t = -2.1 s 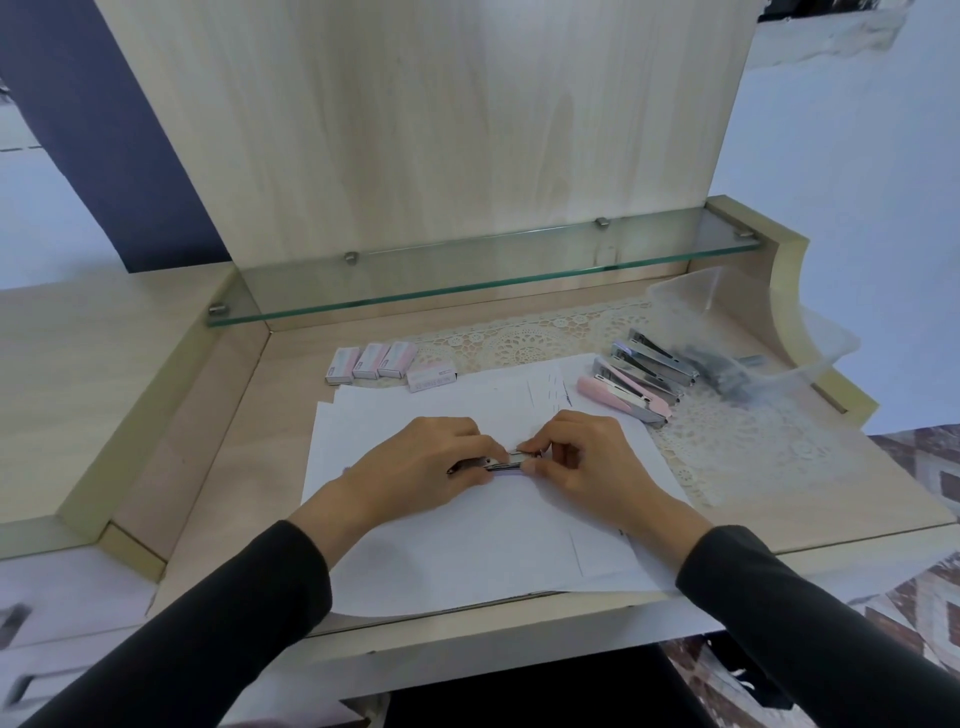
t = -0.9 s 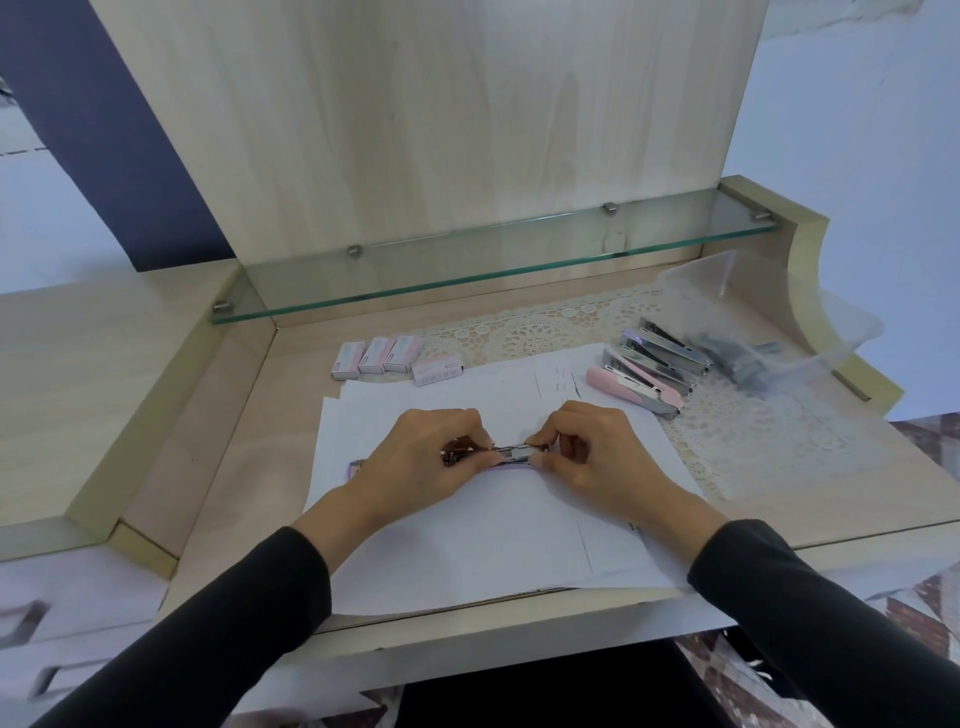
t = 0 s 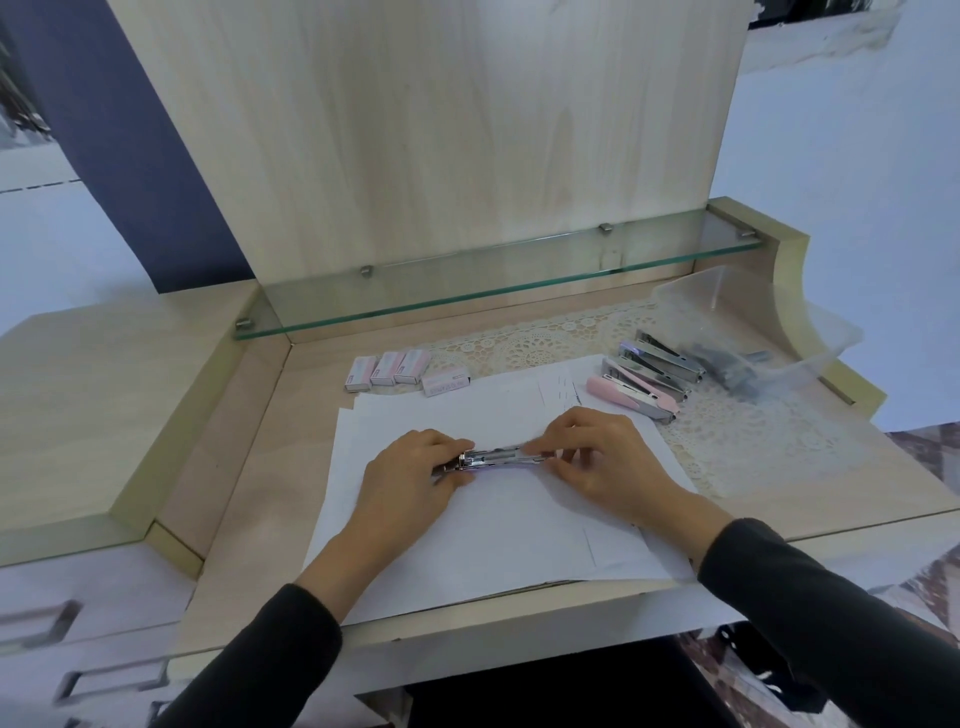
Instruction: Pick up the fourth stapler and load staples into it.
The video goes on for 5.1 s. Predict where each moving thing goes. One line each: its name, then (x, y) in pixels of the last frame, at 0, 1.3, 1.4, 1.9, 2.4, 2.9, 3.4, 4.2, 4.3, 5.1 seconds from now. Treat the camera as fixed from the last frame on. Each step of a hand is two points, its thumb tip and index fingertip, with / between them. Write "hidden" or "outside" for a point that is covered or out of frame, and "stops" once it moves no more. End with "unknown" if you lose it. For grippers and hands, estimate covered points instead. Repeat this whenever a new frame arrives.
left hand: (470, 457)/(473, 429) (457, 474)/(455, 452) (456, 476)/(454, 454) (456, 476)/(450, 456) (458, 474)/(449, 454) (459, 475)/(451, 454) (459, 476)/(451, 455) (459, 477)/(451, 456) (460, 477)/(452, 455) (451, 463)/(457, 448)
right hand: (539, 460)/(520, 445) (508, 462)/(489, 457) (504, 459)/(487, 457) (509, 474)/(495, 476) (500, 460)/(491, 453) (490, 463)/(480, 446) (485, 456)/(495, 453) (503, 453)/(496, 446) (503, 456)/(495, 451) (502, 464)/(501, 452)

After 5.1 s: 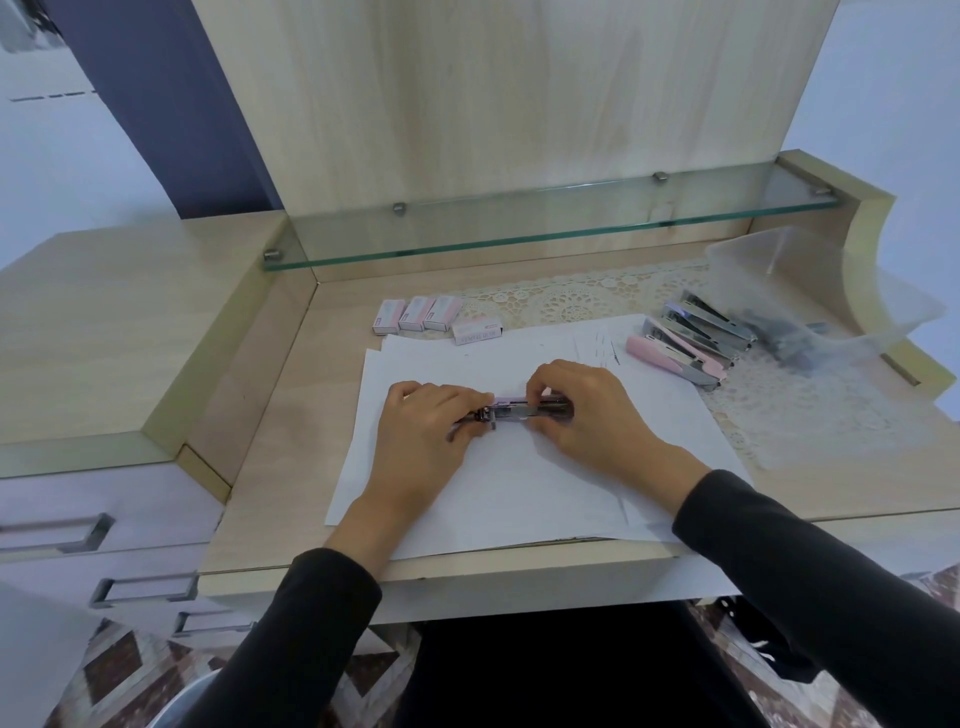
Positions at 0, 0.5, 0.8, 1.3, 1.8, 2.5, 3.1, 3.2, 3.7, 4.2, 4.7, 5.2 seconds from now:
purple stapler: (494, 411) (496, 406) (496, 405) (497, 404) (498, 402) (497, 401) (495, 393) (494, 390) (495, 402) stops
small pink staple box: (477, 330) (477, 330) (477, 330) (477, 330) (477, 330) (477, 330) (477, 330) (477, 330) (477, 330) (477, 330) (481, 327) (477, 350)
left hand: (481, 412)/(488, 399) (477, 413)/(487, 397) (480, 406)/(491, 397) (484, 409)/(492, 397) (482, 408)/(490, 398) (487, 416)/(491, 395) (486, 405)/(493, 381) (486, 404)/(492, 379) (484, 409)/(499, 387) (473, 393)/(486, 383) (478, 338)/(473, 326) (475, 355)/(476, 325)
right hand: (533, 418)/(533, 406) (537, 412)/(530, 402) (536, 418)/(535, 404) (531, 421)/(535, 410) (534, 412)/(536, 409) (529, 402)/(529, 401) (814, 263)/(809, 262) (810, 287)/(815, 286) (651, 292)/(649, 288) (528, 376)/(528, 379) (501, 326)/(487, 313) (511, 353)/(502, 335)

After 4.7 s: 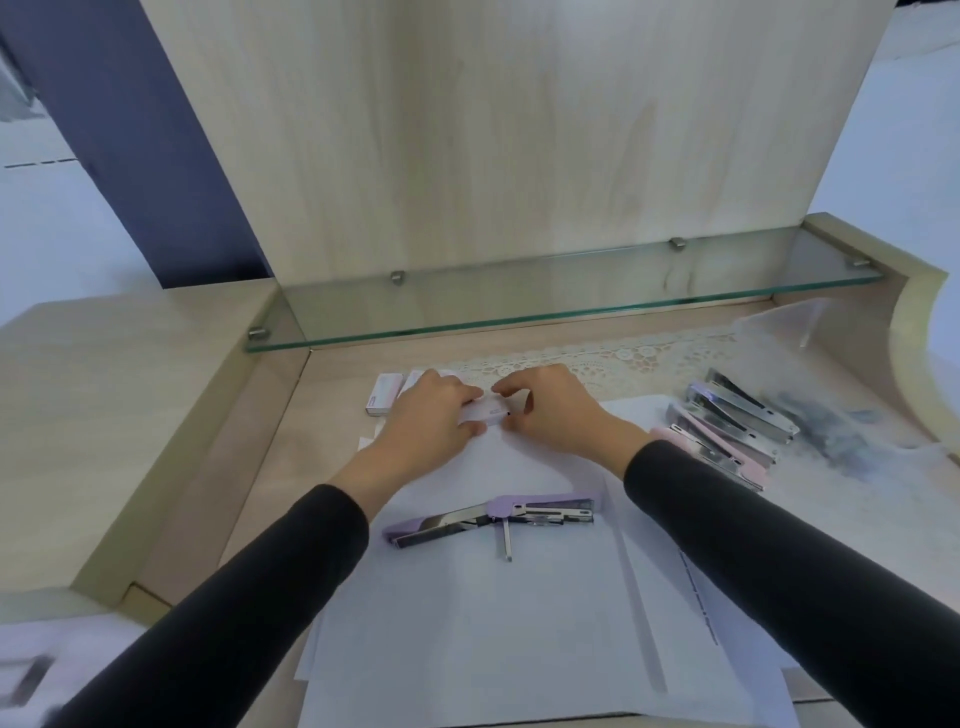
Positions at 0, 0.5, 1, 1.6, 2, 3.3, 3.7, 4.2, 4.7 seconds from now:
small pink staple box: (485, 408) (481, 437) (480, 443) stops
left hand: (482, 421)/(476, 405) (478, 444)/(480, 407) (469, 451)/(472, 417) stops
right hand: (507, 409)/(491, 392) (519, 444)/(508, 421) (523, 432)/(542, 437) (531, 435)/(529, 435) (531, 434)/(519, 442) (525, 451)/(522, 439) (554, 406)/(559, 413) (569, 418)/(545, 421) (522, 430)/(520, 421)

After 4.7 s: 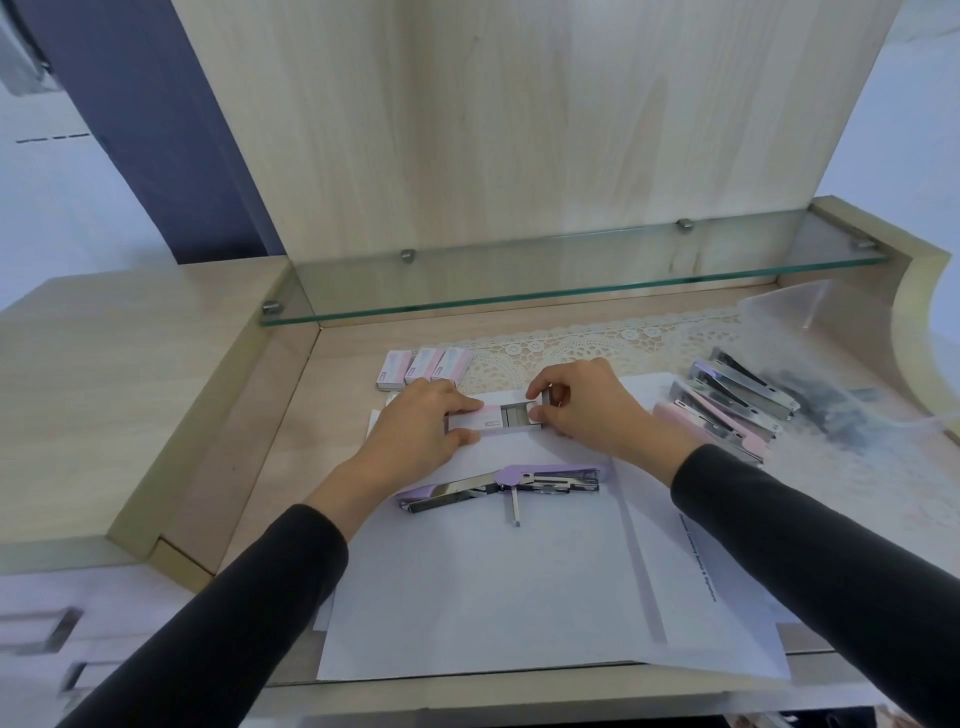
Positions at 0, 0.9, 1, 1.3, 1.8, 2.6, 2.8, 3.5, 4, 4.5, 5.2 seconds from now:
small pink staple box: (489, 419) (488, 392) (487, 380) stops
strip of staples: (546, 396) (544, 391) (554, 390) (569, 393) (586, 413) (586, 444) (570, 441) (551, 465) (551, 465) hidden hidden
left hand: (480, 422)/(482, 389) (490, 397)/(491, 362) (488, 384)/(488, 351) (490, 375)/(490, 356) (502, 450)/(509, 444) (518, 471)/(514, 449) (522, 475)/(515, 444) (507, 481)/(518, 462) (502, 480)/(518, 473) (504, 480)/(519, 473) (505, 480)/(514, 460)
right hand: (529, 405)/(527, 396) (541, 402)/(527, 387) (561, 399)/(536, 383) (577, 401)/(566, 396) (588, 422)/(570, 405) (588, 450)/(569, 441) (573, 448)/(554, 439) (560, 461)/(549, 458) (561, 473)/(544, 460) (553, 485)/(545, 477) (583, 488)/(579, 485)

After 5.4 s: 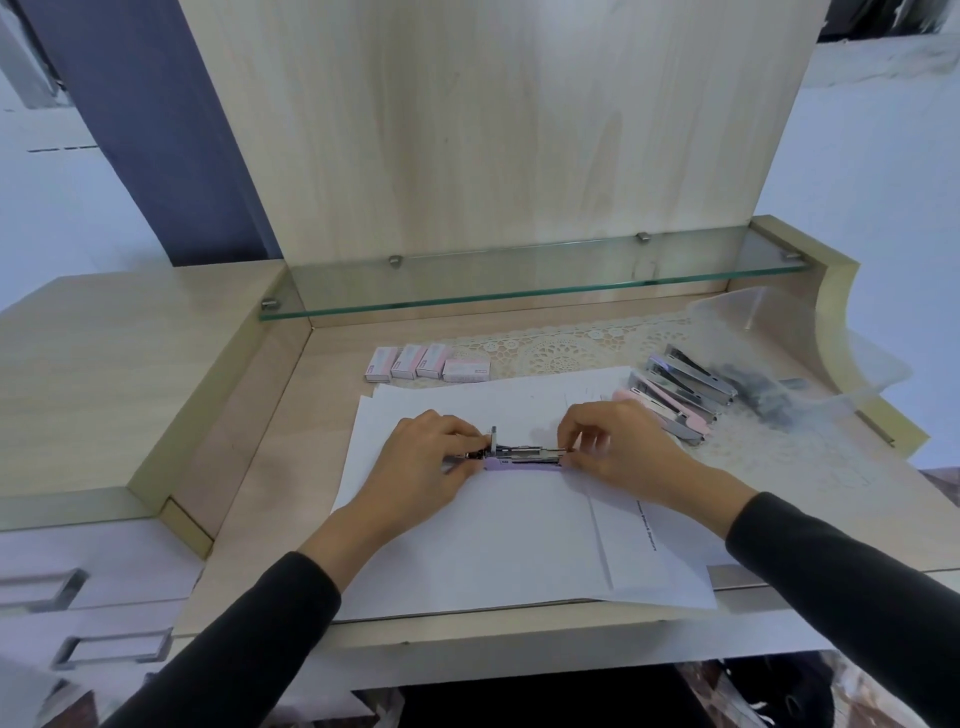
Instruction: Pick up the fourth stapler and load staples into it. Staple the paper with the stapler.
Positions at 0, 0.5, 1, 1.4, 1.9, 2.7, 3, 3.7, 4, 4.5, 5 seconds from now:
purple stapler: (490, 456) (492, 454) (476, 454) (474, 455) (493, 447) (532, 433) (542, 434) (657, 403) (658, 407) (675, 408) (659, 398)
white paper sheet with folded edge: (494, 501) (494, 501) (494, 501) (494, 501) (494, 501) (494, 501) (494, 501) (494, 501) (495, 498) (497, 501) (498, 480)
left hand: (483, 456)/(489, 443) (501, 475)/(515, 447) (448, 456)/(466, 434) (424, 458)/(430, 424) (465, 435)/(460, 402) (447, 418)/(462, 406) (461, 406)/(475, 397) (583, 411)/(570, 381) (588, 434)/(570, 379) (575, 415)/(570, 377) (549, 343)/(559, 338)
right hand: (562, 461)/(557, 454) (550, 457)/(537, 446) (542, 463)/(509, 427) (541, 463)/(525, 432) (516, 441)/(509, 414) (509, 447)/(512, 419) (516, 438)/(524, 420) (627, 393)/(649, 390) (634, 432)/(658, 398) (635, 437)/(666, 393) (634, 365)/(623, 365)

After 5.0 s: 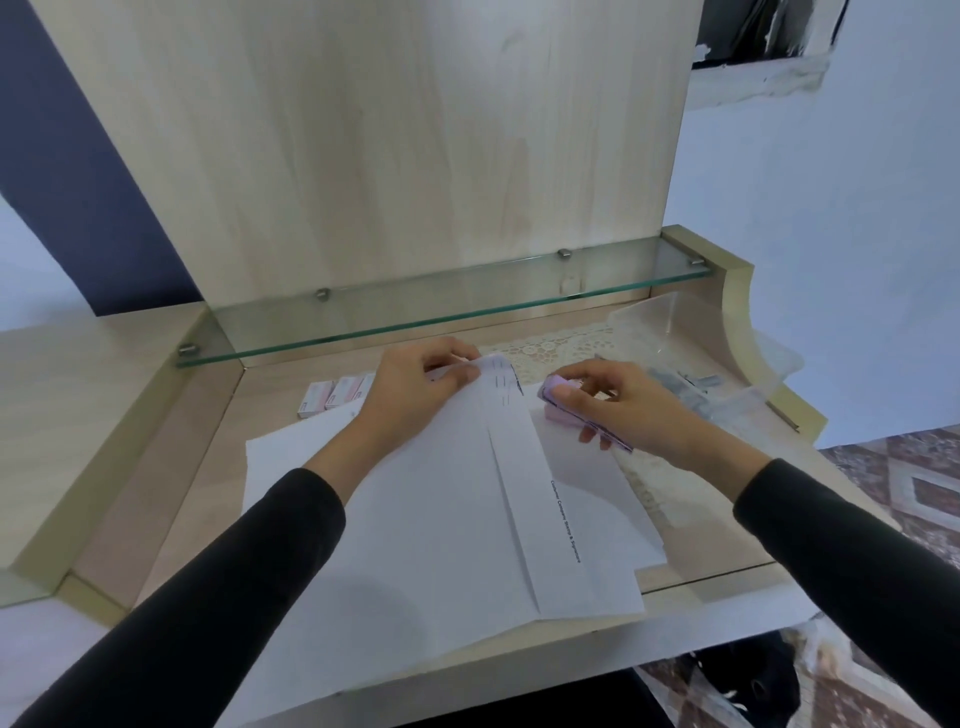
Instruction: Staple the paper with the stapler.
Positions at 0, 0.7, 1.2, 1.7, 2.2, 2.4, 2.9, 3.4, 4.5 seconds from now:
purple stapler: (576, 410) (520, 429) (521, 428) (522, 425) (525, 426) (523, 427) (545, 435) (557, 413) (552, 411)
white paper sheet with folded edge: (423, 510) (393, 489) (390, 493) (390, 500) (385, 497) (391, 501) (392, 519) (410, 532) (436, 527)
left hand: (472, 366)/(479, 360) (467, 350)/(475, 345) (476, 360)/(483, 353) (474, 361)/(485, 359) (469, 362)/(478, 357) (470, 366)/(480, 361) (449, 379)/(464, 365) (471, 402)/(487, 391) (359, 505)/(354, 464)
right hand: (548, 381)/(542, 381) (491, 437)/(515, 430) (494, 435)/(521, 427) (496, 432)/(545, 427) (500, 439)/(529, 429) (501, 434)/(538, 428) (527, 429)/(563, 452) (542, 404)/(560, 393) (539, 481)/(542, 463)

